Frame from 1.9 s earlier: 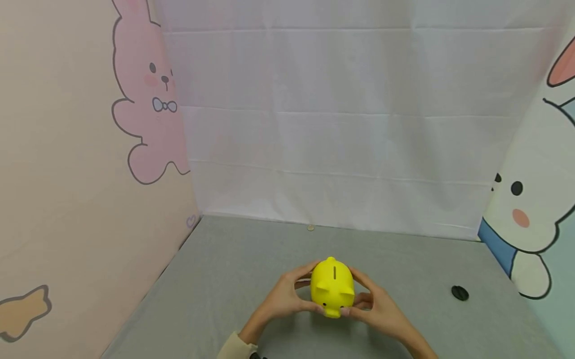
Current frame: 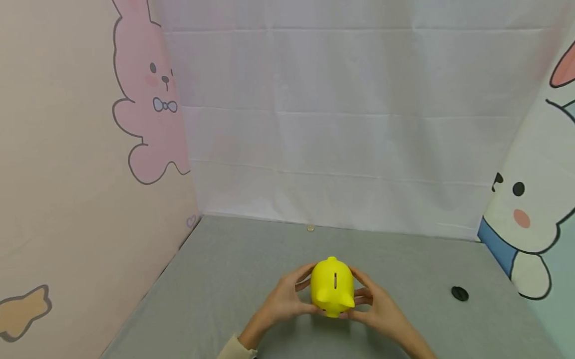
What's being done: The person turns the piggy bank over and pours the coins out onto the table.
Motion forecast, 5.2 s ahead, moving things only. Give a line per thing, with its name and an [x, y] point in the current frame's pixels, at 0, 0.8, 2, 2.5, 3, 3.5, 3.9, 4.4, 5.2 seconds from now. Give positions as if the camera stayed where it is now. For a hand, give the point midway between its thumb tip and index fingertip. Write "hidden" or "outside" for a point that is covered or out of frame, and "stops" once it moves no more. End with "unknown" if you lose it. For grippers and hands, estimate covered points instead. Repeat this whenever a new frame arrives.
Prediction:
yellow piggy bank: [332, 286] [333, 285] [335, 296] [332, 290] [332, 285] [333, 287] [334, 294] [336, 298] [332, 291]

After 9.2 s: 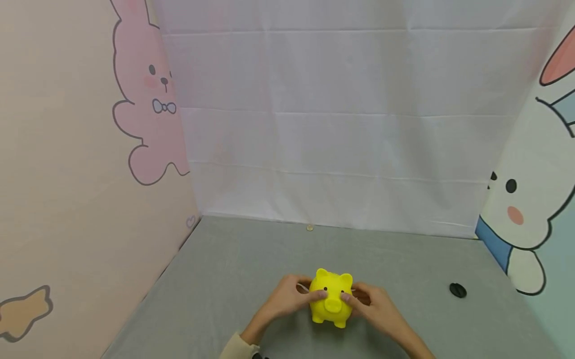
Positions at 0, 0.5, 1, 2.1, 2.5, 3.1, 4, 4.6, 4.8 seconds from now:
yellow piggy bank: [332, 297] [329, 290] [331, 283] [332, 302] [332, 297] [331, 284] [331, 294] stops

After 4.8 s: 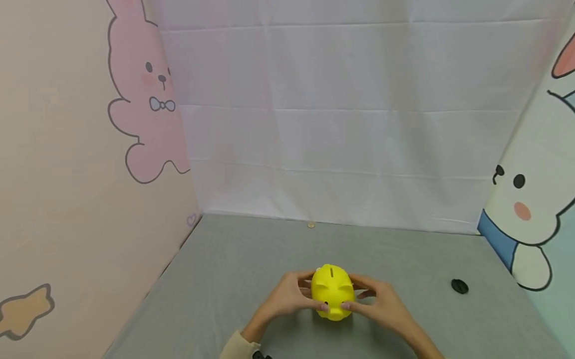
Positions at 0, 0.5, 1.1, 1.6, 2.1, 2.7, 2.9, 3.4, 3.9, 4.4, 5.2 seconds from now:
yellow piggy bank: [332, 291] [331, 280] [333, 284] [333, 298] [333, 304] [332, 282] [332, 282] [333, 289] [333, 295] [335, 293] [335, 287]

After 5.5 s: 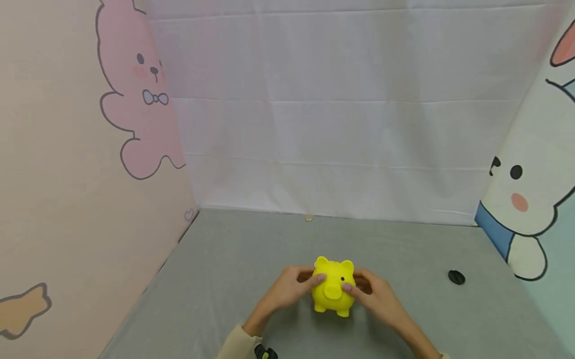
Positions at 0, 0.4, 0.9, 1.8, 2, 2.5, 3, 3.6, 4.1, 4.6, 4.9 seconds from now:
yellow piggy bank: [333, 286] [336, 287] [333, 282] [332, 282] [333, 284] [333, 286] [331, 275] [331, 277] [338, 279] [338, 279] [349, 276]
left hand: [323, 275] [323, 279] [326, 280] [321, 273] [323, 273] [324, 278] [320, 276] [321, 277] [331, 277] [332, 277] [342, 273]
right hand: [341, 279] [346, 280] [341, 284] [339, 279] [340, 279] [340, 280] [339, 279] [340, 280] [346, 280] [346, 279] [357, 276]

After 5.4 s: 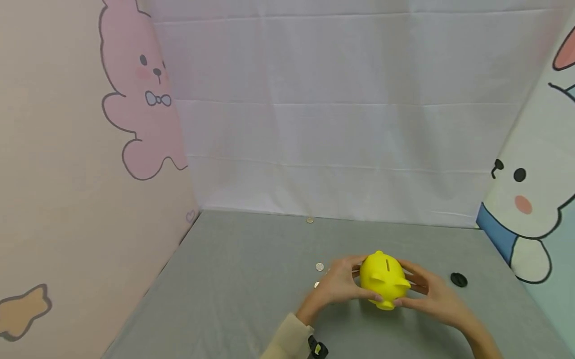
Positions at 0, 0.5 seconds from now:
yellow piggy bank: [384, 279] [414, 281]
left hand: [379, 278] [410, 280]
right hand: [393, 279] [424, 281]

